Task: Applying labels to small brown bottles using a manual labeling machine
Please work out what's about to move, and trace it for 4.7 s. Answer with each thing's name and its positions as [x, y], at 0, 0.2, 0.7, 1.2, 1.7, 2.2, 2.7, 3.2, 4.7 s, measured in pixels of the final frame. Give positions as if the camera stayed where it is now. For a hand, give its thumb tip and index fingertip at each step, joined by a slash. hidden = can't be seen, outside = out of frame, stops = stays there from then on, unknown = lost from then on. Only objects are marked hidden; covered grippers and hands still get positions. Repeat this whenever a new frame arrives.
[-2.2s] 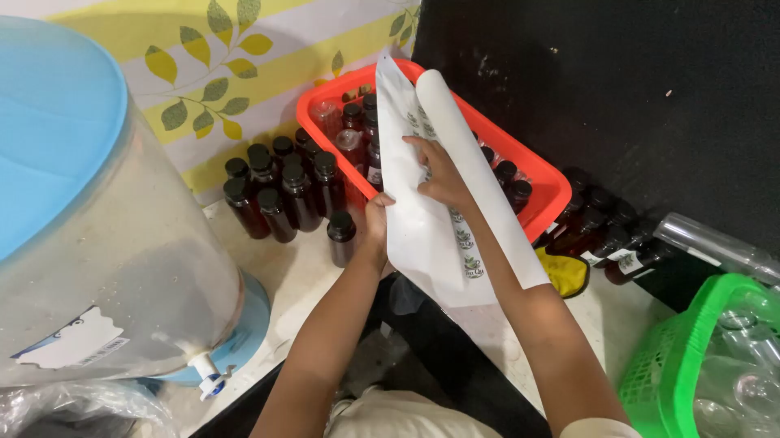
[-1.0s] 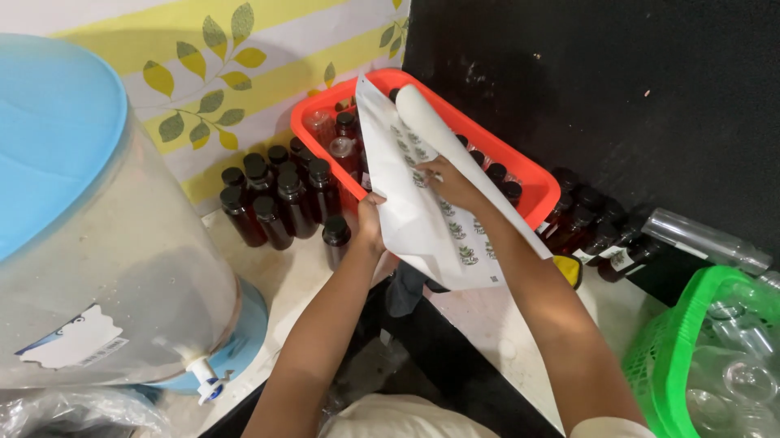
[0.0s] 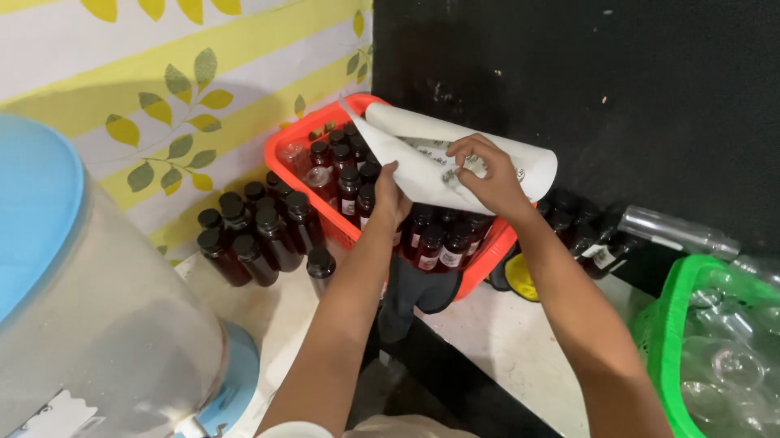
white curled label sheet: [448, 159] [448, 166] [458, 174] stops
white tea logo sticker: [450, 178] [460, 195] [423, 209] [433, 232] [438, 249] [382, 269] [356, 277] [353, 278] [343, 287]
brown bottle with black cap: [322, 273] [322, 273] [322, 273] [321, 273] [316, 278] [353, 259] [353, 268] [347, 267] [336, 278]
left hand: [397, 156]/[399, 161] [433, 196]/[425, 196] [376, 203]/[370, 180] [337, 285]/[289, 254] [329, 258]/[298, 256] [322, 236]/[331, 237] [335, 257]/[331, 234] [327, 261]/[327, 235] [315, 276]/[325, 250]
right hand: [458, 173]/[457, 169] [471, 190]/[472, 186] [434, 215]/[440, 201] [430, 240]/[435, 246] [432, 255]/[427, 230] [371, 264]/[392, 224] [343, 262]/[375, 235] [338, 265]/[375, 237] [331, 277]/[370, 239]

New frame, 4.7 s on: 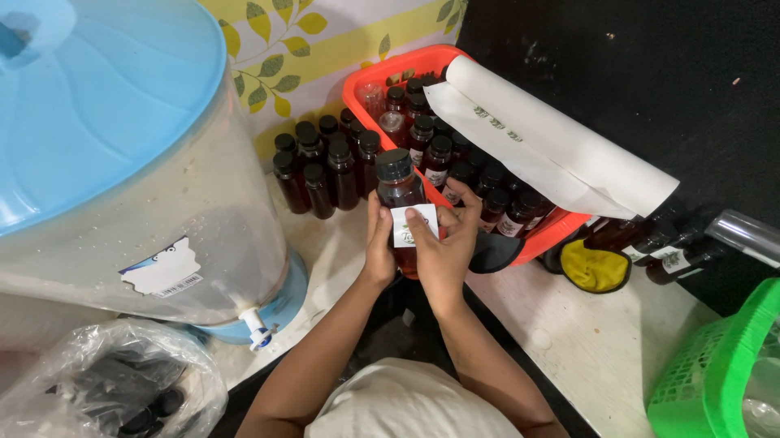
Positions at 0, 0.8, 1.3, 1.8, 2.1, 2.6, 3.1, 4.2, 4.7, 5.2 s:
white tea logo sticker: [414, 225] [412, 229] [404, 224] [404, 221] [406, 218] [405, 208] [402, 197] [410, 194] [408, 173] [404, 171]
brown bottle with black cap: [406, 217] [404, 222] [399, 217] [401, 217] [400, 214] [402, 209] [402, 206] [410, 202] [407, 182] [403, 181]
left hand: [387, 211]/[398, 189] [384, 215]/[397, 193] [376, 209]/[385, 181] [378, 202]/[385, 174] [378, 202]/[385, 173] [377, 189]/[388, 164] [395, 181]/[388, 161] [389, 172]/[404, 168] [373, 150]/[388, 144] [386, 149]/[390, 143]
right hand: [405, 213]/[450, 184] [404, 216]/[443, 177] [428, 210]/[462, 175] [450, 238]/[406, 195] [461, 241]/[430, 199] [402, 279]/[390, 217] [425, 256]/[418, 199] [440, 163]/[419, 145] [444, 154]/[428, 123] [418, 168]/[425, 129]

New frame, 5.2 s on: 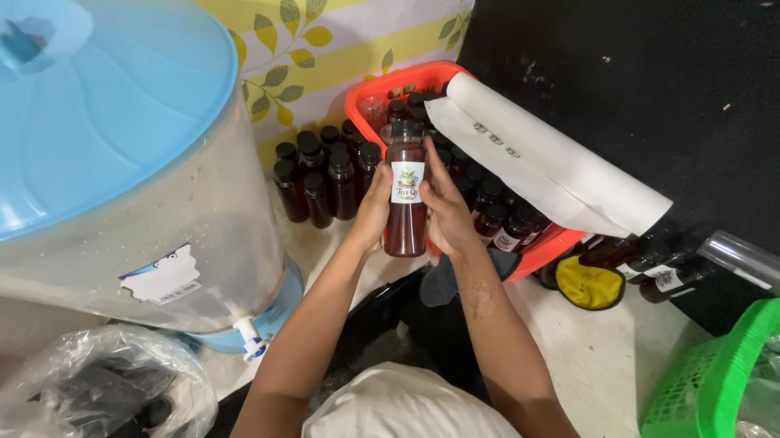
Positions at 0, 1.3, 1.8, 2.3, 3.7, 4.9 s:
white tea logo sticker: [407, 181] [449, 185] [443, 186] hidden hidden [426, 183]
brown bottle with black cap: [406, 191] [445, 175] [440, 176] [439, 161] [436, 160] [428, 171]
dark gray cloth: [444, 281] [435, 267] [464, 216] [432, 195] [411, 205] [414, 225]
left hand: [391, 159]/[394, 153] [462, 166]/[465, 111] [466, 136]/[466, 133] [460, 141]/[461, 136] [463, 163]/[462, 141] [448, 162]/[453, 156]
right hand: [421, 179]/[428, 140] [454, 234]/[462, 236] [514, 191]/[506, 197] [423, 180]/[468, 154] [412, 173]/[448, 148] [401, 217]/[443, 151]

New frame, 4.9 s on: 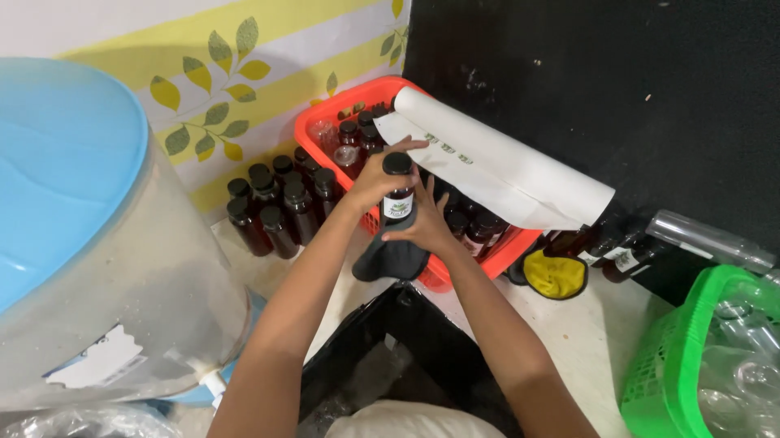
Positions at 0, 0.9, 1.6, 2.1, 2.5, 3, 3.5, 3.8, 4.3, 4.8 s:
white tea logo sticker: [397, 207] [396, 203] [403, 198] [408, 195] [412, 191] [416, 186] [417, 189] [414, 199] stops
brown bottle with black cap: [397, 195] [395, 191] [404, 177] [407, 181] [416, 169] [416, 174] [420, 175] [413, 189] [417, 178] [419, 185]
dark gray cloth: [391, 253] [387, 243] [391, 227] [404, 243] [414, 221] [407, 230] [401, 229] [405, 250] [405, 229] [399, 234]
left hand: [417, 184]/[421, 176] [412, 183]/[412, 177] [420, 184]/[419, 171] [423, 177]/[424, 163] [433, 177]/[449, 128] [433, 174]/[449, 143] [435, 175]/[450, 153] [432, 180]/[438, 167] [439, 185]/[434, 176] [442, 180]/[441, 170]
right hand: [378, 242]/[410, 169] [375, 227]/[415, 176] [378, 204]/[393, 166] [391, 224]/[406, 176] [406, 194]/[402, 152] [398, 205]/[416, 159] [384, 202]/[421, 158] [392, 236]/[411, 195] [396, 196]/[425, 161] [389, 209]/[441, 178]

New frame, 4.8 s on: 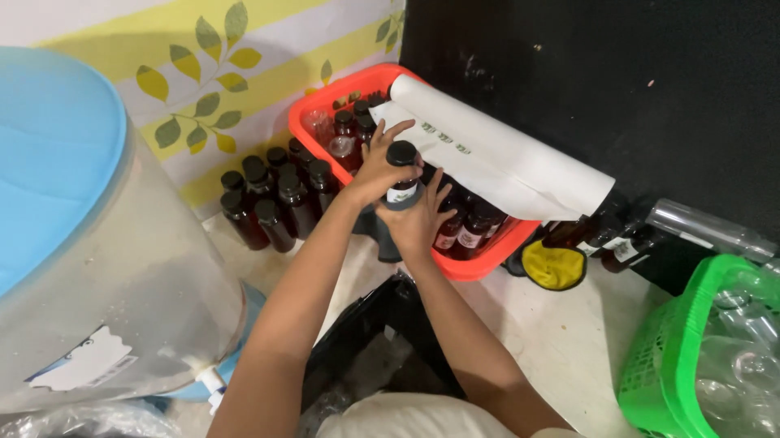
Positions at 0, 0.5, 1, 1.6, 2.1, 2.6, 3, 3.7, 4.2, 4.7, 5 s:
dark gray cloth: [383, 230] [383, 233] [388, 248] [384, 239] [388, 238] [379, 226] [378, 229] [382, 226] [379, 241] [380, 232] [379, 240]
left hand: [424, 174]/[425, 163] [414, 172]/[416, 163] [420, 176]/[421, 167] [409, 171]/[407, 163] [412, 168]/[411, 159] [410, 170]/[408, 162] [415, 175]/[411, 163] [414, 169]/[412, 157] [414, 164]/[411, 148] [415, 171]/[414, 158] [413, 170]/[412, 155]
right hand: [372, 204]/[425, 171] [372, 193]/[416, 158] [370, 229]/[408, 188] [363, 222]/[393, 186] [365, 204]/[400, 149] [363, 203]/[408, 146] [369, 199]/[411, 159] [363, 196]/[390, 161] [365, 218]/[400, 173] [370, 218]/[392, 192] [373, 219]/[400, 176]

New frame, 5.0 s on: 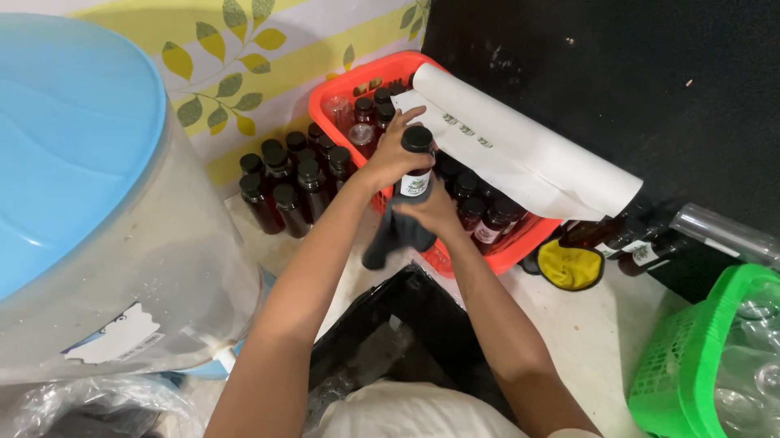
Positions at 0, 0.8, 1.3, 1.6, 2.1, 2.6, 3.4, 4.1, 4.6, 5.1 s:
white tea logo sticker: [414, 184] [413, 181] [415, 172] [416, 172] [418, 163] [418, 168] [418, 165] [416, 171] stops
brown bottle with black cap: [414, 172] [413, 166] [416, 157] [416, 158] [417, 150] [417, 155] [418, 154] [416, 159] [418, 145] [419, 163]
dark gray cloth: [395, 232] [397, 228] [397, 209] [396, 216] [400, 205] [396, 212] [401, 205] [398, 210] [407, 196] [402, 221]
left hand: [436, 164]/[435, 148] [434, 162]/[431, 146] [433, 162]/[429, 141] [437, 156]/[433, 132] [442, 149]/[428, 121] [438, 146]/[421, 113] [440, 142]/[418, 113] [439, 148]/[424, 113] [437, 145]/[423, 116] [443, 152]/[435, 122]
right hand: [391, 211]/[420, 169] [391, 205]/[416, 160] [389, 188]/[406, 159] [391, 196]/[407, 169] [394, 179]/[411, 144] [396, 197]/[408, 170] [398, 183]/[409, 155] [398, 197]/[406, 177] [397, 169]/[418, 130] [409, 202]/[424, 170]

